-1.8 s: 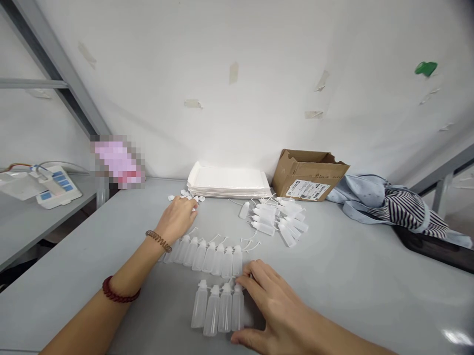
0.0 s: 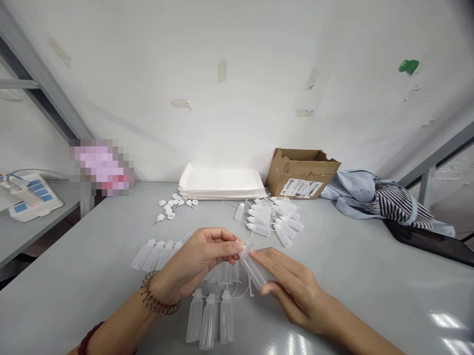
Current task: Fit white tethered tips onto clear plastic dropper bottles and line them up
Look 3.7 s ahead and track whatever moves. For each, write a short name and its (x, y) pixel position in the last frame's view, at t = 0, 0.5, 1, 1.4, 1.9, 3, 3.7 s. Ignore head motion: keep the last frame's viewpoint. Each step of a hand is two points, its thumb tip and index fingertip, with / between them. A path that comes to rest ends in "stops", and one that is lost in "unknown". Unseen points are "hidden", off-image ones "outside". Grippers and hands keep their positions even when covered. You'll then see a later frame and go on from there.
clear plastic dropper bottle: (256, 271) (250, 259) (256, 264) (252, 262) (252, 261) (259, 257) (285, 210)
white dropper tip: (241, 247) (238, 238) (245, 245) (242, 245) (242, 249) (248, 255) (276, 205)
left hand: (246, 245)/(243, 249) (241, 237)/(239, 240) (247, 249)/(244, 232) (247, 245)/(243, 247) (246, 242)/(231, 262) (250, 256)/(249, 271) (235, 241)/(241, 242)
right hand: (265, 290)/(247, 253) (263, 277)/(251, 250) (259, 267)/(252, 281) (256, 267)/(244, 270) (255, 272)/(242, 257) (268, 256)/(256, 261) (289, 215)/(284, 210)

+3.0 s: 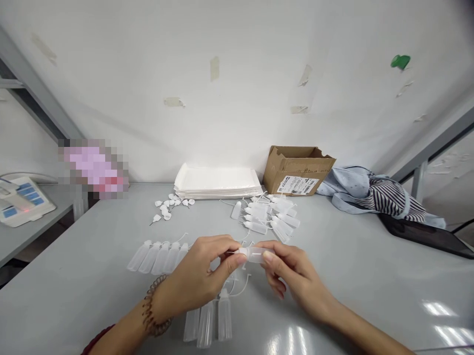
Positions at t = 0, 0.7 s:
clear plastic dropper bottle: (256, 254) (282, 208)
white dropper tip: (244, 253) (273, 202)
left hand: (246, 254)/(245, 270) (231, 239)/(237, 241)
right hand: (264, 254)/(252, 259) (285, 213)/(281, 208)

